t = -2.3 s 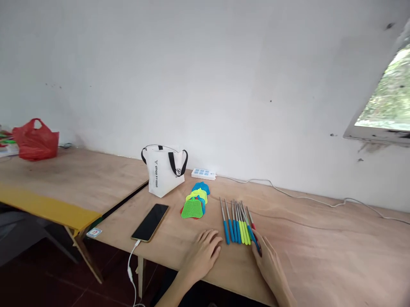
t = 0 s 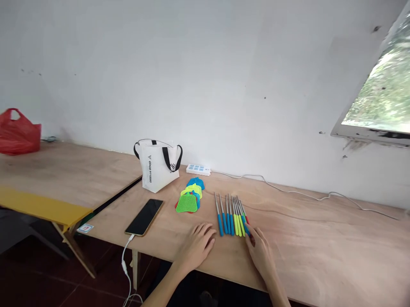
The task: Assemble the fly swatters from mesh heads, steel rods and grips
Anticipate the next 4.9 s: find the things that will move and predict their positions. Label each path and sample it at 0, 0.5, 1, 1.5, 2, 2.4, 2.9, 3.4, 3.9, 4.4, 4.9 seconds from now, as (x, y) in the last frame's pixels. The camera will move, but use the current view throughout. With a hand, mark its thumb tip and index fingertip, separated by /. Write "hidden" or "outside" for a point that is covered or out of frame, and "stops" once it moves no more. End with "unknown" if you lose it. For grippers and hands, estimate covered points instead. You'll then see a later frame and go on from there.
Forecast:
red, green and blue grips: (246, 227) (246, 225) (243, 225) (236, 220) (219, 211) (220, 215) (220, 207) (229, 217) (230, 236) (225, 242) (225, 247)
bunch of steel rods: (240, 206) (239, 205) (242, 207) (233, 202) (216, 196) (220, 198) (220, 195) (225, 192) (228, 206) (223, 213) (224, 207)
yellow grips: (239, 225) (239, 225) (239, 225) (228, 220) (214, 211) (212, 212) (214, 210) stops
bunch of steel rods: (235, 206) (235, 206) (235, 206) (228, 201) (212, 194) (213, 195) stops
steel rods with blue grips: (225, 215) (225, 215) (224, 215) (221, 210) (207, 203) stops
left hand: (212, 238)/(217, 234) (212, 239)/(217, 235) (225, 248)/(224, 221) (229, 233)/(232, 216) (214, 220)/(215, 208) (211, 210)/(211, 206) (207, 206)/(208, 206) (221, 201)/(214, 193) (234, 213)/(237, 213) (227, 195)/(225, 208) (231, 194)/(228, 207)
right hand: (247, 234)/(243, 224) (249, 234)/(247, 227) (243, 237)/(241, 225) (230, 229)/(231, 212) (217, 216)/(217, 206) (219, 217)/(219, 210) (220, 212)/(223, 204) (228, 218)/(231, 205) (224, 229)/(222, 217) (221, 227)/(219, 241) (222, 231)/(219, 241)

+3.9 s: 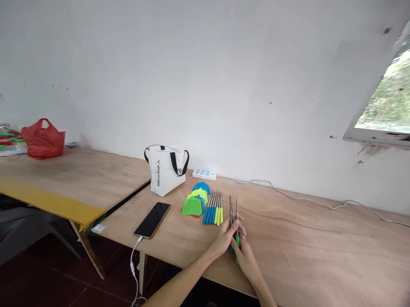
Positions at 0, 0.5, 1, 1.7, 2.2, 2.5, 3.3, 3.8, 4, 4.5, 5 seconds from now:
red, green and blue grips: (236, 242) (236, 247) (240, 254) (231, 235) (229, 243) (221, 263) (277, 221) (279, 229) stops
bunch of steel rods: (234, 211) (233, 218) (236, 212) (232, 207) (225, 209) (229, 212) (237, 219) (237, 215) stops
bunch of steel rods: (219, 200) (219, 200) (219, 200) (219, 200) (219, 200) (219, 200) (219, 200) (219, 200) (219, 200) (222, 196) (224, 189)
left hand: (240, 219)/(243, 219) (233, 200)/(231, 213) (237, 199)/(234, 212) (236, 206)/(235, 217) (227, 194)/(224, 209) unknown
right hand: (230, 235)/(228, 223) (227, 233)/(225, 247) (227, 236)/(225, 247) (220, 235)/(222, 242) (223, 232)/(221, 244) (217, 253)/(212, 265) (273, 227)/(278, 222) (273, 225)/(274, 221) (269, 227)/(267, 221) (272, 227)/(270, 223) (268, 227)/(264, 222)

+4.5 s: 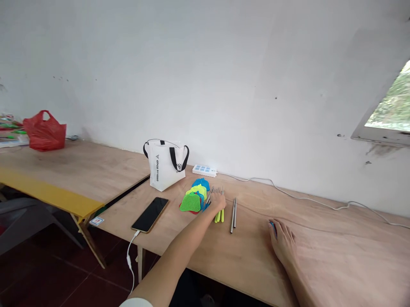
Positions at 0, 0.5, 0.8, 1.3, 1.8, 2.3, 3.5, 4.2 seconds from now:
yellow grips: (220, 216) (214, 213) (228, 230) (221, 239) (220, 249) (244, 272) (252, 224) (263, 232)
bunch of steel rods: (220, 194) (223, 187) (235, 201) (225, 211) (217, 208) (197, 198) (226, 209) (226, 209)
left hand: (229, 202)/(225, 197) (230, 192)/(225, 195) (236, 211)/(235, 214) (235, 208)/(235, 214) (222, 195)/(220, 211) (202, 176)/(201, 185) (220, 202)/(213, 194) (219, 197)/(220, 196)
right hand: (271, 226)/(269, 222) (267, 226)/(263, 221) (224, 231)/(225, 217) (216, 237)/(218, 242) (219, 237)/(212, 243) (244, 252)/(239, 260) (256, 230)/(251, 219) (234, 234)/(233, 217)

